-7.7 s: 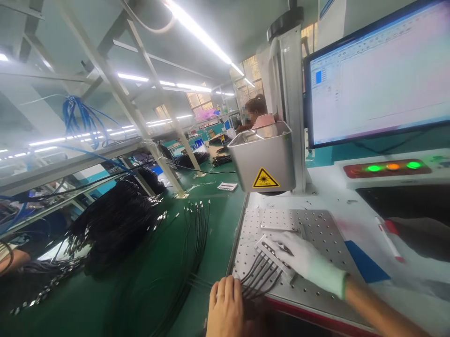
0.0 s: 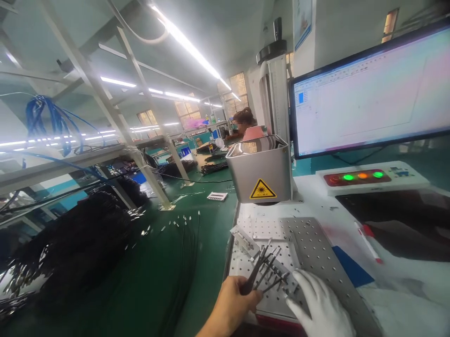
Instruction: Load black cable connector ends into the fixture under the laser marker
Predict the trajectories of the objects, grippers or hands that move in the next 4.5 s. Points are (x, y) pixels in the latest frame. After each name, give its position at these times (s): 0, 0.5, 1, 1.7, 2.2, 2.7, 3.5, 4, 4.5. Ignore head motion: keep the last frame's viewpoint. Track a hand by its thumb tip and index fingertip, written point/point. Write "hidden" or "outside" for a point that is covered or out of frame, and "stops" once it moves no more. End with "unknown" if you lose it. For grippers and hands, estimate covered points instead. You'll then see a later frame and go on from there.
bunch of black cables with metal connectors: (253, 281) (255, 290) (261, 295) (247, 278) (253, 289) (253, 287) (247, 282) (250, 286) (251, 287)
left hand: (260, 293)/(254, 300) (261, 300)/(254, 312) (263, 303)/(259, 314) (254, 281)/(248, 299) (260, 302)/(250, 303) (252, 300)/(247, 306) (253, 282)/(245, 298) (253, 297)/(244, 304) (252, 302)/(247, 303)
right hand: (292, 296)/(297, 273) (285, 300)/(291, 279) (290, 300)/(284, 282) (288, 297)/(283, 282) (288, 297)/(282, 282) (288, 296)/(282, 282) (286, 297)/(276, 281) stops

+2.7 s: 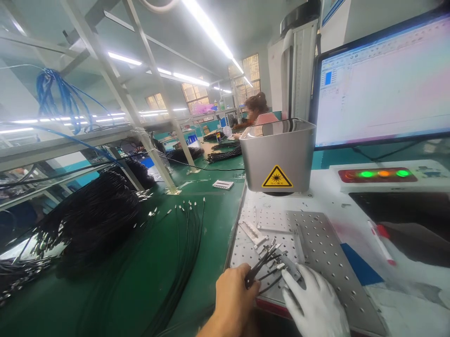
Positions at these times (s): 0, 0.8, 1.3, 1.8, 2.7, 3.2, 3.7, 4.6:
bunch of black cables with metal connectors: (255, 273) (249, 269) (253, 272) (253, 273) (247, 277) (250, 276) (252, 279) (250, 282)
left hand: (253, 285)/(248, 290) (255, 269)/(246, 283) (255, 283)/(246, 288) (253, 287)/(249, 288) (245, 278)/(237, 283) (249, 273)/(241, 281) (246, 279)/(238, 285) (252, 262)/(244, 276)
right hand: (289, 285)/(284, 272) (287, 286)/(278, 270) (287, 285)/(277, 269) (288, 285)/(278, 269) (286, 283)/(272, 266) (286, 283)/(272, 266) (285, 282)/(271, 264) (281, 261)/(271, 255)

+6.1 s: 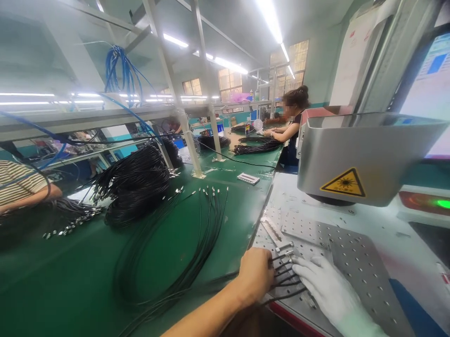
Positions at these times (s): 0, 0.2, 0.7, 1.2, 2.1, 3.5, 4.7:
bunch of black cables with metal connectors: (276, 279) (271, 280) (276, 278) (280, 283) (289, 274) (298, 273) (302, 270)
left hand: (268, 273)/(269, 274) (271, 263)/(267, 266) (273, 258)/(278, 266) (284, 268)/(281, 269) (285, 279)/(294, 273) (293, 288)/(301, 280) (294, 282)/(300, 287)
right hand: (302, 275)/(293, 269) (300, 273)/(291, 268) (301, 275)/(290, 266) (300, 276)/(291, 267) (305, 270)/(291, 255) (302, 257)/(293, 247) (293, 247)/(297, 244)

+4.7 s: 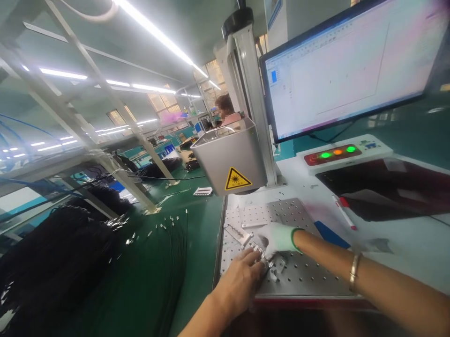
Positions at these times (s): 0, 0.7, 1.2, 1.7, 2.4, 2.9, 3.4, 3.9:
bunch of black cables with metal connectors: (264, 263) (262, 268) (254, 281) (250, 279) (251, 275) (244, 273) (241, 274) (257, 279)
left hand: (261, 280)/(267, 281) (263, 287)/(268, 279) (244, 279)/(249, 287) (244, 294)/(246, 293) (250, 287)/(253, 286) (256, 287)/(259, 283) (260, 293)/(264, 285) (252, 281)/(251, 277)

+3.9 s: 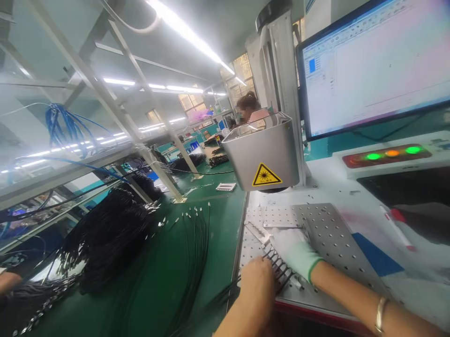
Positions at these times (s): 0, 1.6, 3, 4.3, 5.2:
bunch of black cables with metal connectors: (274, 273) (256, 269) (251, 277) (248, 277) (272, 279)
left hand: (269, 274)/(268, 270) (276, 279)/(278, 277) (272, 279)/(276, 271) (270, 277)/(273, 267) (266, 266)/(265, 260)

